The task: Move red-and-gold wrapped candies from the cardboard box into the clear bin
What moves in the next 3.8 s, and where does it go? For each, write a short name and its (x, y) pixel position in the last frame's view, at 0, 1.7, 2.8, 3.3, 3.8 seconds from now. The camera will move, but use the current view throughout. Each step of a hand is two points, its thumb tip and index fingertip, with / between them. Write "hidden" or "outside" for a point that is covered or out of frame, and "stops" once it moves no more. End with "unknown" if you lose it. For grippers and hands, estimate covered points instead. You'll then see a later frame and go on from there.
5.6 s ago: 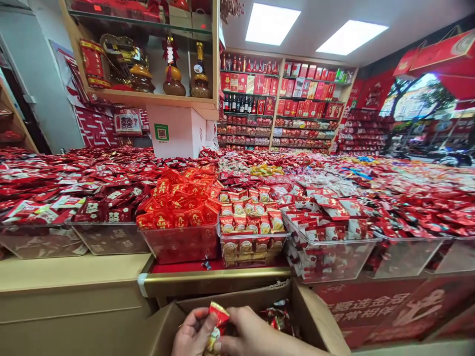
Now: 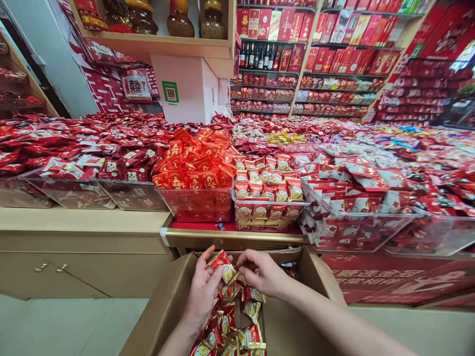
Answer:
red-and-gold wrapped candy: (223, 267) (251, 143) hidden hidden hidden
right hand: (240, 271)/(236, 271) (252, 139)/(250, 140) (255, 158)/(256, 154) (268, 167)/(267, 168) (235, 287)/(236, 275)

